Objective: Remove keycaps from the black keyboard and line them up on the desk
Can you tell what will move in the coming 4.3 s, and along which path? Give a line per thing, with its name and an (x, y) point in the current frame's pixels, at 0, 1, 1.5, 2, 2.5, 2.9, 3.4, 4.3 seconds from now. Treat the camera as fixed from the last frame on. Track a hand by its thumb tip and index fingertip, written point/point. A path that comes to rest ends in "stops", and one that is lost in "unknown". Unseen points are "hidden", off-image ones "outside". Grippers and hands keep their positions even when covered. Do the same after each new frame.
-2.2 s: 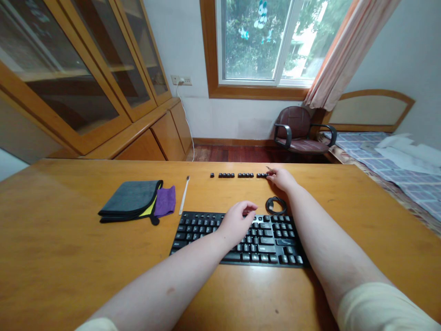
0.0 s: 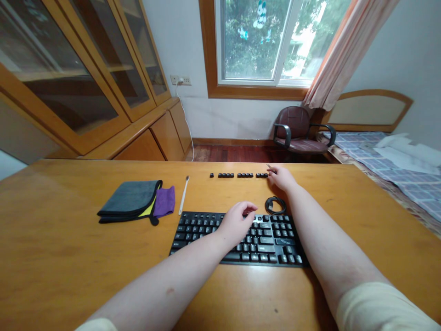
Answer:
keycap puller with black handle: (271, 169) (273, 169) (292, 158) (276, 200) (275, 202) (273, 210) (273, 209) (273, 205)
left hand: (253, 214)/(257, 211) (253, 214)/(257, 211) (259, 221)/(265, 219) (273, 250)/(275, 226) stops
right hand: (270, 173)/(267, 171) (271, 173)/(267, 171) (287, 154)/(277, 156) (267, 201)/(267, 210) (264, 203)/(266, 214) (261, 213)/(263, 217) (262, 209)/(264, 214) (262, 203)/(266, 212)

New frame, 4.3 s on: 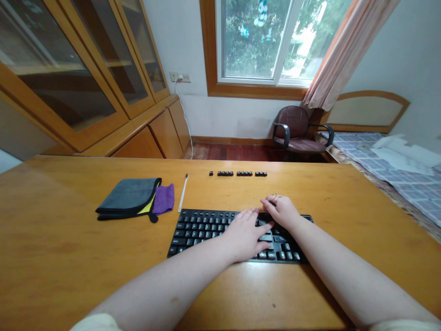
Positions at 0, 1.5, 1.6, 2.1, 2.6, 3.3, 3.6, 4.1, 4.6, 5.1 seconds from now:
keycap puller with black handle: (272, 203) (275, 207) (275, 207) (272, 208) (272, 209) (273, 203) (278, 195) (269, 208) (274, 201) (281, 165)
black keycap: hidden (255, 210) (255, 210) (255, 211) (254, 210) (253, 208) (251, 205) (253, 211) (261, 201) (275, 168)
left hand: (272, 248)/(274, 224) (257, 215)/(252, 203) (258, 217)/(253, 206) (257, 217)/(255, 207) (258, 215)/(256, 206) (256, 212)/(258, 206) (252, 209)/(252, 202) (253, 216)/(254, 206) (253, 216)/(253, 200) (253, 215)/(258, 207)
right hand: (261, 201)/(264, 210) (260, 208)/(259, 211) (259, 210)/(258, 212) (260, 213)/(256, 210) (261, 216)/(255, 209) (262, 204)/(258, 210) (273, 193)/(262, 191) (256, 216)/(254, 207) (261, 205)/(261, 199) (274, 168)/(275, 166)

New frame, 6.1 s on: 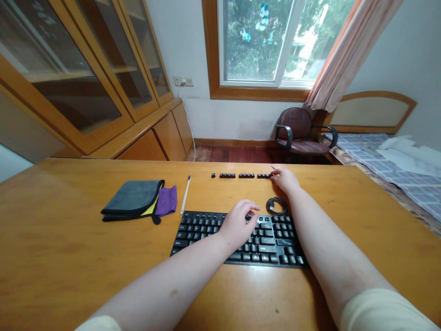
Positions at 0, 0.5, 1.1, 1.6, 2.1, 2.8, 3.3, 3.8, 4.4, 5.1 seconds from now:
keycap puller with black handle: (276, 170) (275, 170) (276, 170) (276, 170) (275, 170) (275, 170) (275, 171) (270, 174) (266, 177) (292, 162)
left hand: (255, 216)/(260, 211) (255, 216)/(260, 212) (255, 216)/(260, 212) (256, 216)/(260, 212) (255, 216)/(260, 212) (255, 216)/(260, 212) (255, 216)/(260, 212) (255, 216)/(260, 212) (256, 216)/(261, 212) (272, 246)/(276, 228)
right hand: (272, 178)/(272, 175) (272, 178)/(272, 175) (272, 178)/(271, 174) (273, 178)/(271, 174) (273, 178)/(271, 174) (273, 177)/(271, 175) (273, 178)/(271, 175) (268, 173)/(265, 171) (262, 179)/(259, 176) (300, 155)/(285, 159)

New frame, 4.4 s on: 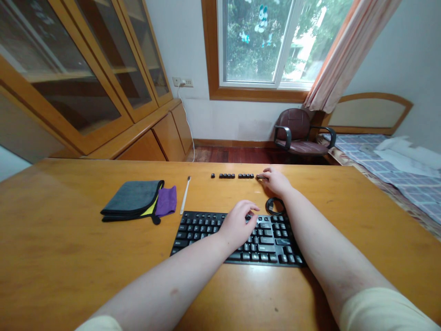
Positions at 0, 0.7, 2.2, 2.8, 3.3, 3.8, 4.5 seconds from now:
black keyboard: (246, 239) (246, 239) (237, 246) stops
keycap puller with black handle: (265, 177) (291, 162) (269, 210) (273, 217) (287, 206) (282, 212) (282, 229)
black keycap: hidden hidden hidden hidden (264, 216) (260, 217) (254, 222)
left hand: (255, 216)/(260, 212) (271, 246)/(275, 227) (277, 260)/(278, 229) (277, 260)/(277, 230) (263, 225)/(262, 213) stops
right hand: (261, 179)/(258, 177) (298, 156)/(284, 160) (258, 214)/(261, 221) (262, 218)/(263, 221) (276, 202)/(271, 210) (272, 213)/(266, 217) (268, 238)/(261, 226)

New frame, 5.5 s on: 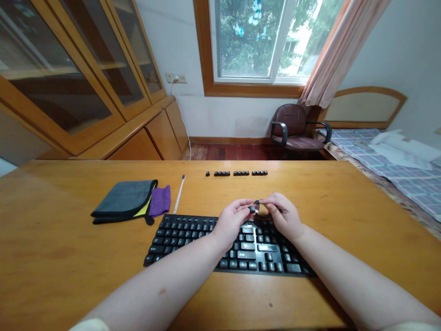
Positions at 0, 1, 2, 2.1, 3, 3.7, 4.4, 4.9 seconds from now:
keycap puller with black handle: (270, 207) (277, 171) (277, 171) (277, 171) (277, 171) (276, 171) (278, 170) (279, 204)
black keycap: (252, 210) (272, 171) stops
left hand: (252, 210)/(253, 203) (252, 212)/(253, 207) (251, 213)/(252, 207) (251, 213)/(252, 207) (252, 214)/(253, 207) (252, 214)/(253, 208) (252, 214)/(253, 208) (272, 257)/(277, 231)
right hand: (268, 208)/(261, 207) (272, 174)/(274, 169) (274, 175)/(273, 172) (274, 174)/(274, 172) (274, 175)/(273, 172) (273, 174)/(273, 172) (276, 169)/(275, 171) (273, 200)/(270, 214)

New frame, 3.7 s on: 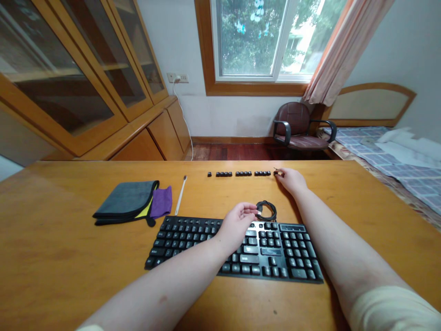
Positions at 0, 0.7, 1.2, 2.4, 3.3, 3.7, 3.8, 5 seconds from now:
keycap puller with black handle: (280, 171) (282, 170) (283, 206) (288, 204) (283, 213) (283, 210) (283, 209) (292, 170)
black keycap: hidden hidden hidden (267, 216) (258, 218) (258, 217) (258, 217) (280, 173)
left hand: (255, 216)/(256, 209) (255, 217)/(256, 210) (276, 262)/(281, 234) (272, 248)/(272, 229) (261, 223)/(260, 215) (261, 224)/(262, 214) (259, 222)/(263, 214) (256, 222)/(255, 205)
right hand: (277, 175)/(276, 172) (279, 169)/(279, 171) (277, 202)/(274, 216) (276, 197)/(270, 209) (270, 212)/(264, 217) (270, 206)/(264, 213) (270, 202)/(264, 211) (279, 179)/(279, 175)

